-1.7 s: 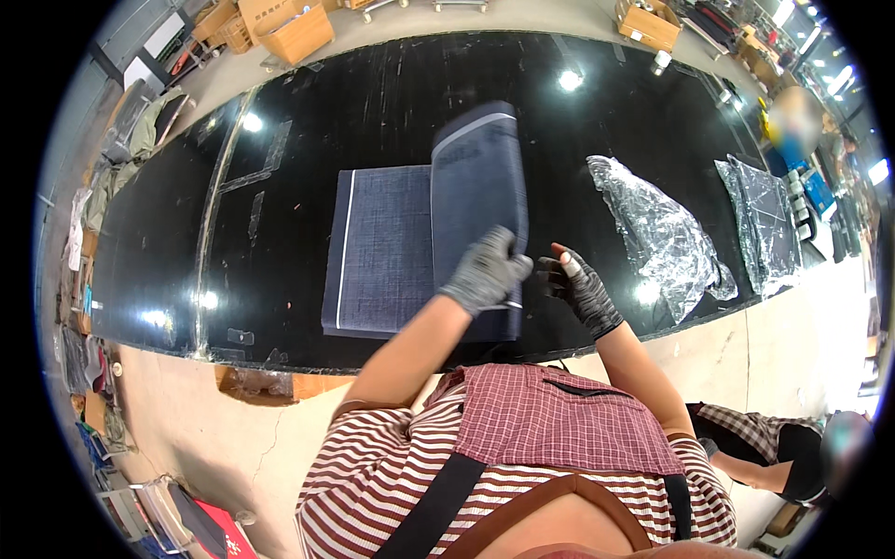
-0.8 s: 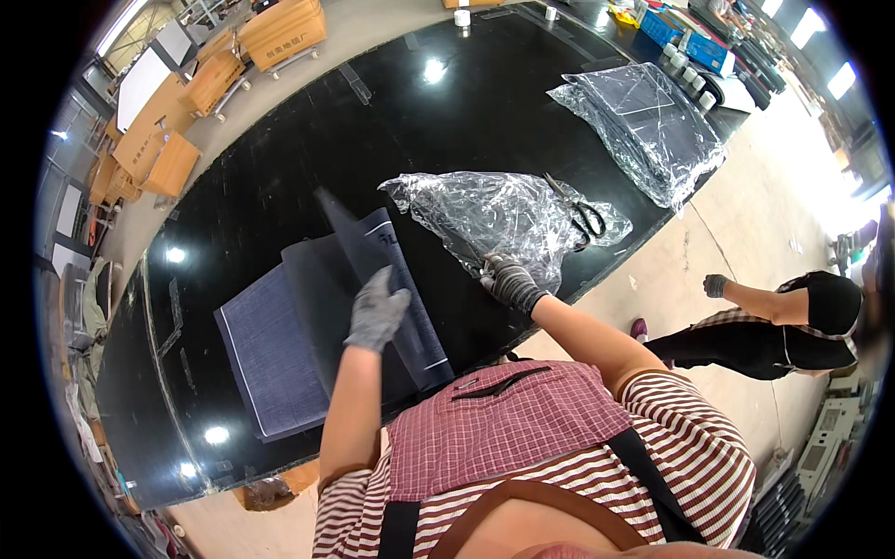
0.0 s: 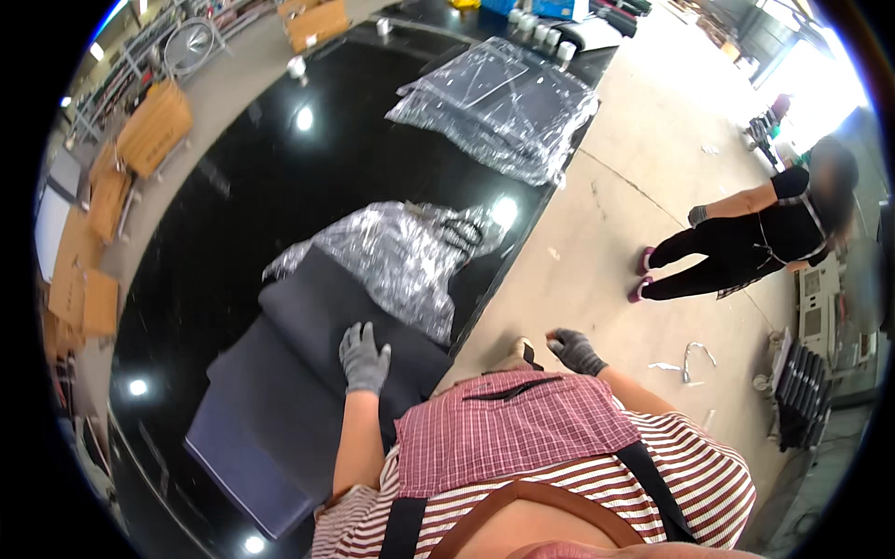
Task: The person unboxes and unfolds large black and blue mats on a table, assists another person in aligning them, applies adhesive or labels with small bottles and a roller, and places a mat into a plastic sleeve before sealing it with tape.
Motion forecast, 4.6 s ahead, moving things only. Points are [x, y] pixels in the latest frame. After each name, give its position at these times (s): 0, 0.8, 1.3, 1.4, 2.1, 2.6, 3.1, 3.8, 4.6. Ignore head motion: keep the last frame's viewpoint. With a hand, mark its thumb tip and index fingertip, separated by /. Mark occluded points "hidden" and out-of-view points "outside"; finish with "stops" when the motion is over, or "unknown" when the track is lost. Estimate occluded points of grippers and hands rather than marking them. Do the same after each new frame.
blue mat with black backing: [315, 377] [301, 364] stops
yellow plastic tray: [464, 4] [464, 4] [464, 4] [464, 4] outside [468, 2] [481, 17] stops
small roller with yellow handle: hidden hidden outside outside [466, 1] [469, 4] [482, 25] stops
white glue bottle with nozzle: hidden hidden hidden hidden outside outside [481, 12] stops
white glue bottle with red cap: hidden hidden hidden hidden outside outside [473, 15] stops
white glue bottle with red cap: hidden hidden hidden hidden outside [477, 1] [490, 18] stops
red bottle cap: hidden hidden hidden hidden hidden outside [489, 11] stops
small clear bag with white contents: hidden hidden outside outside outside outside outside outside [465, 13]
left hand: [385, 349]/[366, 325] [518, 182]/[510, 170] [524, 85]/[508, 76] [509, 84]/[491, 78] [520, 85]/[499, 86] stops
right hand: [548, 342]/[548, 337] [619, 179]/[614, 175] [610, 80]/[605, 79] [584, 56]/[579, 55] [463, 14]/[460, 11] [465, 20]/[462, 20] outside outside [482, 21]/[476, 19]

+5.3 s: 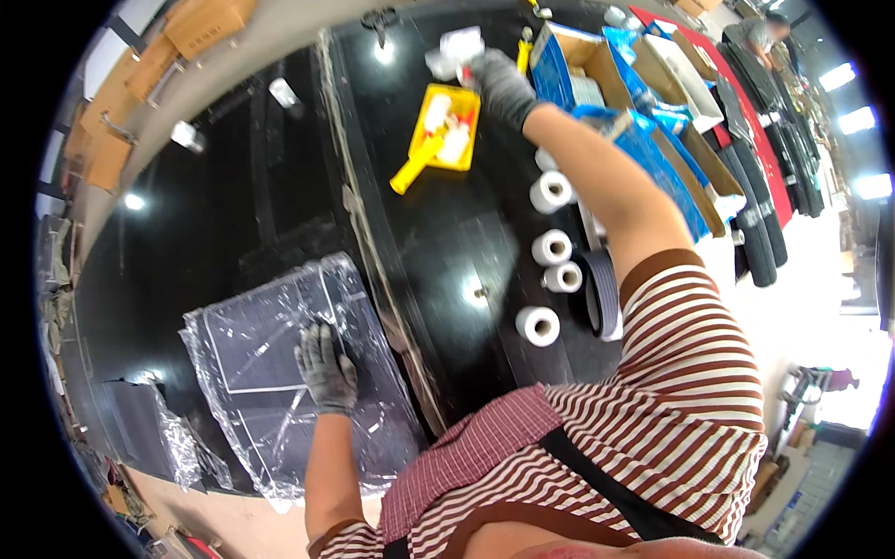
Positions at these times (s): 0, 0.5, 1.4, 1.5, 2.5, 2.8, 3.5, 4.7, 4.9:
small roller with yellow handle: [420, 159] [420, 159] [430, 158] [429, 157] [262, 551] [208, 553] [164, 472] [168, 458] [194, 438]
white glue bottle with nozzle: [467, 59] [448, 340] [368, 490] [366, 491] outside outside [168, 484] [162, 458] [158, 452]
red bottle cap: [467, 73] [455, 327] [349, 492] [347, 491] outside outside [155, 484] [150, 448] [147, 441]
small clear bag with white contents: [453, 53] [415, 311] [360, 482] [358, 483] [244, 554] [223, 558] [188, 513] [132, 450] [132, 450]
left hand: [345, 354]/[322, 327] [450, 366]/[406, 297] [370, 485]/[346, 472] [368, 488]/[344, 476] [256, 550]/[247, 531] [225, 555]/[220, 538] [191, 509]/[188, 501] [169, 460]/[172, 448] [165, 453]/[168, 443]
right hand: [469, 77]/[469, 72] [464, 330]/[447, 308] [415, 155]/[421, 149] [412, 161]/[417, 153] [284, 558]/[269, 535] outside/[211, 539] [177, 481]/[171, 464] [176, 465]/[179, 454] [201, 444]/[206, 434]

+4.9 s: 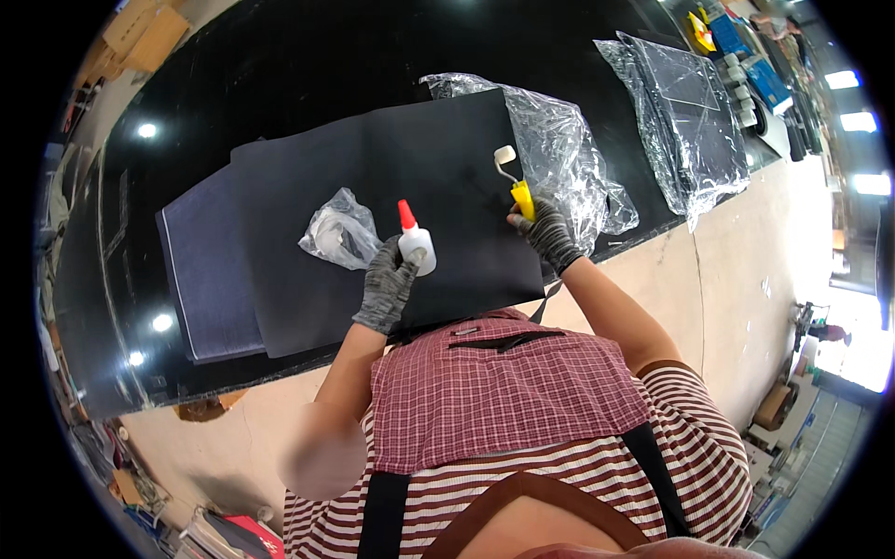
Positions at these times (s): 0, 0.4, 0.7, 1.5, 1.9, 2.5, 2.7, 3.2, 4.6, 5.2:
small roller with yellow handle: [522, 196] [549, 184] [541, 180] stops
white glue bottle with nozzle: [415, 246] [442, 250] [483, 246] [524, 262] [554, 233] [537, 205] [536, 198] [533, 198] [534, 189] [538, 202]
red bottle cap: [406, 214] [432, 218] [448, 216] [486, 258] [425, 236] [358, 255] [368, 247] stops
left hand: [423, 252]/[414, 240] [447, 254]/[438, 242] [483, 252]/[476, 237] [489, 250]/[485, 252] [431, 223]/[428, 232] [362, 244]/[353, 234] [367, 242]/[362, 236] [373, 241]/[369, 244] stops
right hand: [507, 220]/[516, 203] [542, 203]/[554, 187] [526, 234]/[522, 211] [532, 263]/[518, 250] [561, 233]/[554, 223] [531, 206]/[542, 194] [527, 202]/[538, 192] [525, 204]/[535, 191] [527, 192]/[539, 180] [528, 205]/[540, 189]

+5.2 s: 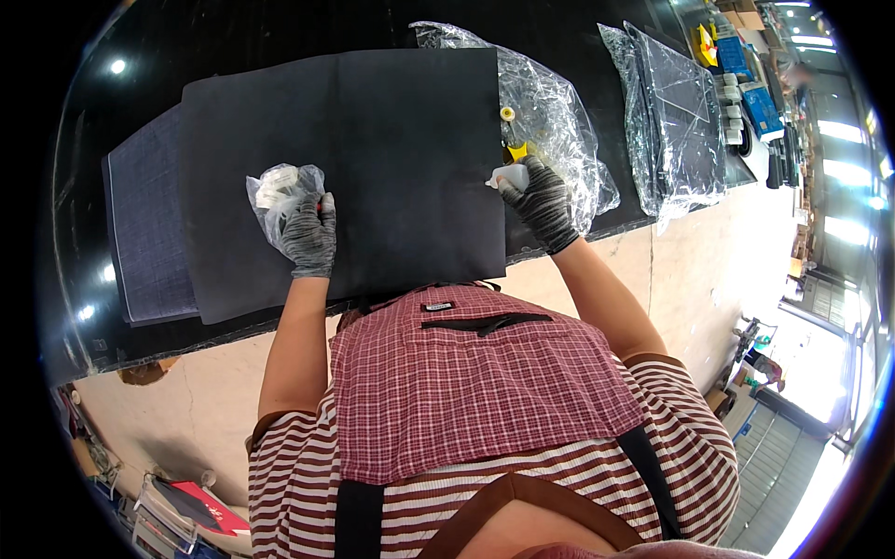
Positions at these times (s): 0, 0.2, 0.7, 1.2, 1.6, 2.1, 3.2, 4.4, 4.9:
white glue bottle with nozzle: [510, 177] [503, 172] [509, 178] [512, 175] [508, 169] [507, 182] [497, 198] [479, 207] [477, 212]
red bottle cap: [320, 207] [320, 209] [321, 206] [323, 204] [320, 207] [319, 208] [359, 187] [409, 199] [395, 235]
left hand: [325, 197]/[319, 195] [322, 197]/[318, 196] [325, 197]/[318, 192] [319, 200]/[313, 192] [322, 198]/[318, 193] [318, 205]/[314, 199] [355, 185]/[354, 179] [387, 204]/[399, 193] [392, 204]/[409, 215]
right hand: [500, 178]/[515, 163] [494, 177]/[507, 163] [500, 179]/[515, 166] [500, 181]/[514, 166] [499, 173]/[514, 159] [495, 188]/[507, 174] [512, 191]/[496, 186] [504, 200]/[465, 200] [504, 206]/[467, 203]

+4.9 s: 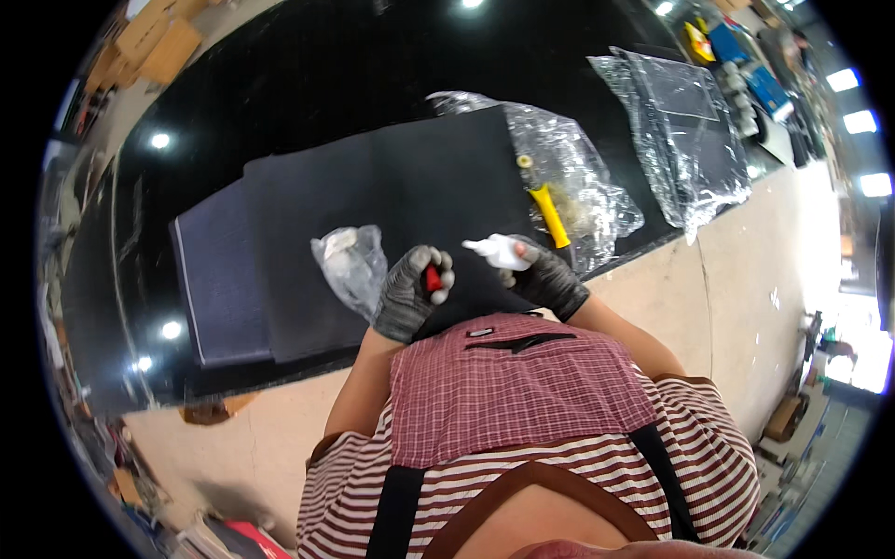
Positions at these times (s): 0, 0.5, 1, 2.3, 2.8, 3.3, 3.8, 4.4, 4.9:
white glue bottle with nozzle: [501, 252] [455, 258] [472, 257] [588, 201] [589, 220] [593, 218] [595, 215] [597, 212] [590, 210]
red bottle cap: [432, 279] [463, 272] hidden hidden hidden hidden hidden hidden hidden
black-handled scissors: hidden [602, 197] [602, 197] [644, 193] [641, 208] [640, 206] [640, 212] [639, 204] [644, 214]
left hand: [425, 255]/[442, 262] [462, 269]/[455, 251] [479, 253]/[466, 245] [598, 204]/[580, 190] [598, 216]/[586, 207] [600, 215]/[597, 207] [600, 212]/[599, 206] [601, 209]/[601, 200] [594, 208]/[591, 200]
right hand: [521, 241]/[492, 245] [469, 274]/[460, 260] [637, 207]/[635, 202] [635, 221]/[628, 208] [636, 243]/[642, 204] [635, 235]/[641, 204] [638, 230]/[645, 219] [630, 221]/[641, 210] [629, 230]/[631, 230]

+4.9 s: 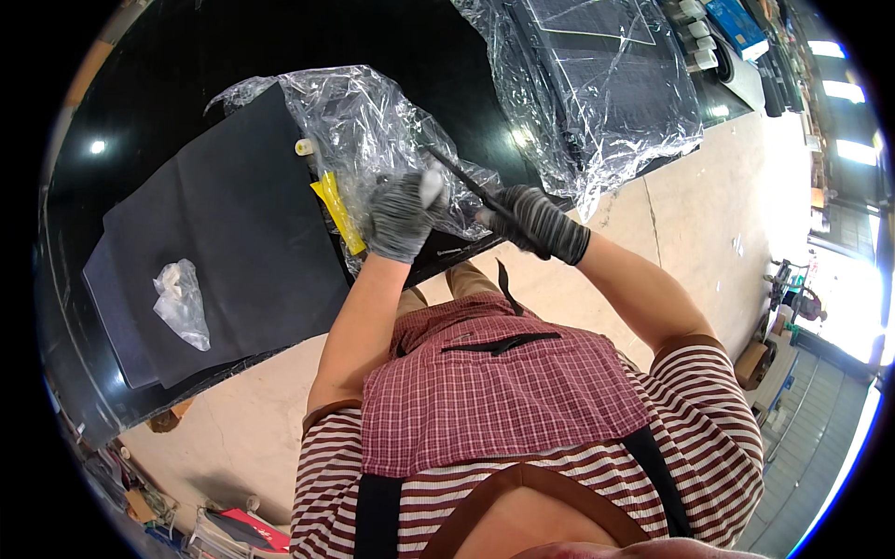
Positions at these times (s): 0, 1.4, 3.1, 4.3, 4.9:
white glue bottle with nozzle: [432, 189] [345, 275] [272, 313] [273, 302] [321, 274]
red bottle cap: hidden hidden [255, 325] [250, 312] [244, 261]
black-handled scissors: [489, 203] [444, 192] [454, 191] stops
left hand: [439, 185]/[432, 174] [362, 279]/[347, 260] [280, 324]/[278, 295] [280, 315]/[280, 280] [259, 260]/[255, 238]
right hand: [479, 218]/[490, 214] [415, 140]/[417, 133] [428, 311]/[414, 294] [441, 271]/[436, 253] [327, 270]/[318, 250]

